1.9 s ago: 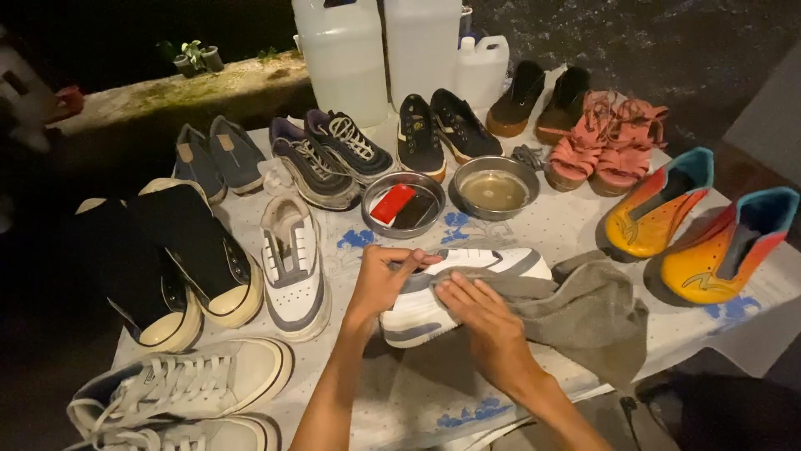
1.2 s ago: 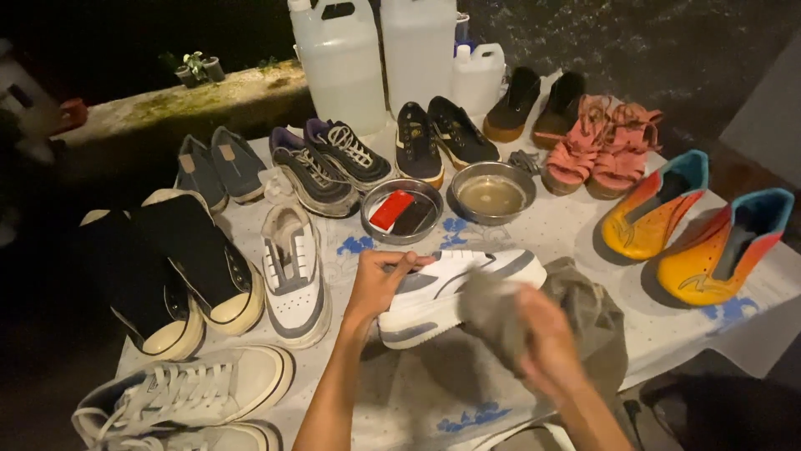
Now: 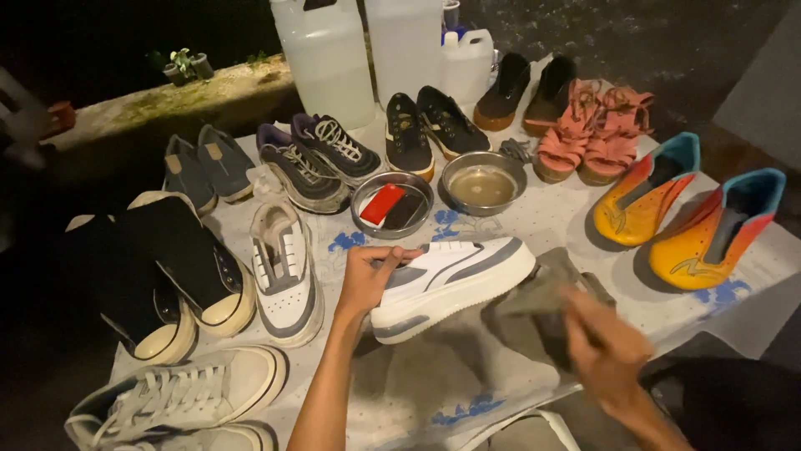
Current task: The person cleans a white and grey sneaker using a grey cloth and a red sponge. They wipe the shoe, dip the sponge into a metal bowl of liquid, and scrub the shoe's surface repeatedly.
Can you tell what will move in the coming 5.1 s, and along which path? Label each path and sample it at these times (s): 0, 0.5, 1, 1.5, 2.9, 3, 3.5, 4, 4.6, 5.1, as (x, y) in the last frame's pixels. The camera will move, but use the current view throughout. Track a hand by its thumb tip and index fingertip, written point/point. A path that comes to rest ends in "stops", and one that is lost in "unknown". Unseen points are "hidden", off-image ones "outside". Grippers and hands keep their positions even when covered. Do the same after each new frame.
grey cloth: (551, 307) (559, 296) (521, 327) (510, 321) (470, 307) (461, 292) (484, 357) (504, 325) (506, 312) (511, 344)
left hand: (405, 247)/(416, 250) (403, 242)/(416, 251) (400, 244)/(413, 251) (395, 241)/(412, 249) (422, 270)/(420, 252) (420, 268)/(418, 249) (426, 273)/(425, 246) (427, 278)/(425, 259) (435, 280)/(432, 263) (427, 273)/(427, 256)
right hand: (573, 312)/(570, 292) (497, 272)/(504, 240) (441, 317)/(428, 291) (540, 284)/(548, 252) (468, 294)/(456, 276) (435, 307)/(448, 272) (412, 340)/(399, 317) (521, 260)/(530, 231) (506, 276)/(495, 252) (426, 322)/(416, 304)

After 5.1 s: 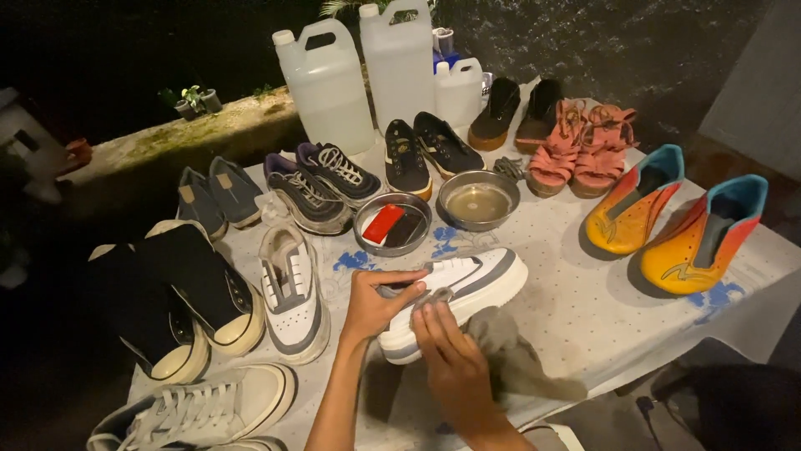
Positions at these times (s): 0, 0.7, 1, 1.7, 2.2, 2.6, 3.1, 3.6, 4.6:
white and grey sneaker: (453, 297) (446, 297) (449, 291) (451, 299) (463, 307) (467, 308) (466, 302) (461, 302) (449, 293)
grey cloth: (508, 351) (527, 351) (506, 357) (520, 322) (520, 354) (544, 341) (547, 340) (530, 342) (522, 335)
left hand: (425, 286)/(425, 270) (420, 281)/(421, 270) (394, 262)/(420, 266) (435, 298)/(426, 275) (451, 327)/(444, 302) (451, 332)/(443, 307) (437, 310)/(431, 285) (432, 297)/(427, 280) (418, 282)/(415, 264)
right hand: (427, 333)/(415, 316) (458, 302)/(443, 272) (421, 328)/(401, 315) (572, 245)/(573, 232) (521, 280)/(511, 264) (538, 333)/(501, 285) (581, 296)/(583, 274) (515, 294)/(524, 270) (512, 294)/(510, 264)

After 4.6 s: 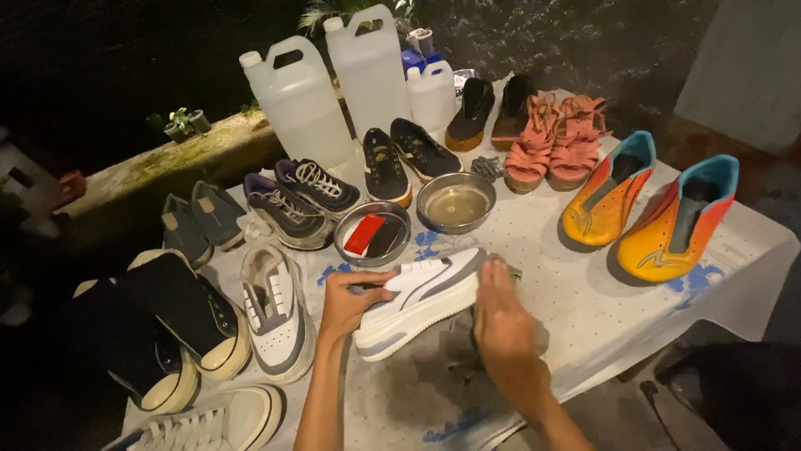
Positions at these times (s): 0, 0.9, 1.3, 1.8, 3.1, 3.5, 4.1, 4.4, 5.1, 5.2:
grey cloth: (498, 338) (471, 339) (493, 355) (466, 371) (571, 328) (585, 320) (575, 272) (581, 278) (585, 284) (585, 284)
left hand: (396, 292)/(392, 274) (391, 286)/(388, 271) (393, 287)/(390, 273) (392, 290)/(391, 274) (554, 343)/(563, 317) (580, 356)/(595, 331) (427, 370)/(353, 294) (413, 351)/(350, 286) (390, 354)/(355, 292) (389, 355)/(346, 283)
right hand: (487, 297)/(482, 268) (462, 304)/(463, 273) (443, 330)/(415, 299) (413, 365)/(376, 351) (585, 361)/(617, 284) (608, 320)/(619, 295) (563, 272)/(542, 232) (512, 302)/(531, 243) (468, 336)/(475, 264) (467, 338)/(482, 266)

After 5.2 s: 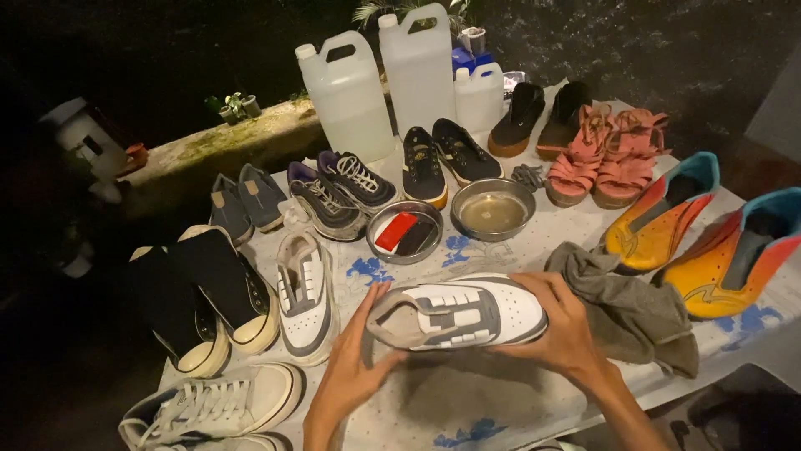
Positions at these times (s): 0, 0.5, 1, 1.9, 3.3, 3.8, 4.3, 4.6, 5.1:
white and grey sneaker: (457, 314) (448, 310) (439, 319) (443, 332) (412, 329) (419, 335) (419, 335) (421, 335) (416, 331)
left hand: (409, 352)/(375, 276) (353, 320)/(349, 252) (358, 247)/(389, 236) (480, 253)/(478, 266) (368, 245)/(398, 221) (390, 243)/(433, 234) (377, 264)/(419, 251) (384, 264)/(422, 253) (372, 266)/(418, 255)
right hand: (489, 346)/(513, 276) (488, 342)/(524, 297) (463, 385)/(486, 312) (520, 220)/(451, 226) (478, 316)/(439, 315) (478, 321)/(457, 324) (481, 313)/(470, 301) (412, 223)/(406, 208) (405, 226)/(400, 221)

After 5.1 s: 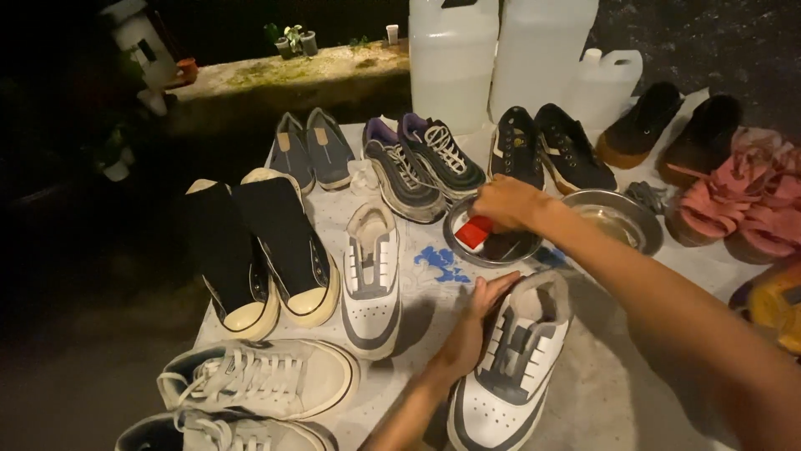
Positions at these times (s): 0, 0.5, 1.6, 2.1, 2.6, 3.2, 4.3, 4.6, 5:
white and grey sneaker: (512, 363) (514, 359) (516, 353) (518, 353) (518, 351) stops
red sponge brush: (474, 231) (485, 212) (490, 227) (501, 237) (491, 231) (487, 237) (491, 205) (501, 187) (508, 185)
right hand: (492, 225)/(487, 218) (506, 229)/(496, 204) (510, 229)/(503, 219) (522, 238)/(513, 233) (509, 249)/(524, 229) (494, 248)/(489, 235) (500, 224)/(506, 214) (508, 210)/(506, 172) (512, 209)/(514, 168)

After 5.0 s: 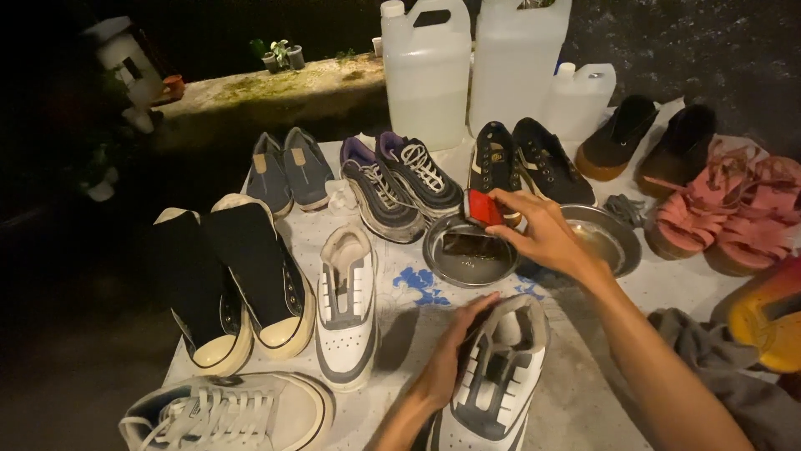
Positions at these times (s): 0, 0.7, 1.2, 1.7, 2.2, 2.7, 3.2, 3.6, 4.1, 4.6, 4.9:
red sponge brush: (483, 208) (486, 200) (488, 198) (479, 208) (468, 224) (468, 214) (473, 205) (473, 215) (479, 199) (473, 241) (480, 189)
left hand: (462, 306)/(499, 292) (488, 324)/(508, 294) (503, 359)/(510, 298) (497, 357)/(513, 297) stops
right hand: (488, 232)/(488, 191) (485, 224)/(491, 184) (491, 221)/(490, 180) (490, 229)/(476, 193) (480, 242)/(467, 208) (480, 232)/(467, 199) (484, 227)/(479, 188) (486, 237)/(472, 198) (491, 223)/(484, 184) (489, 251)/(466, 217) (492, 212)/(487, 166)

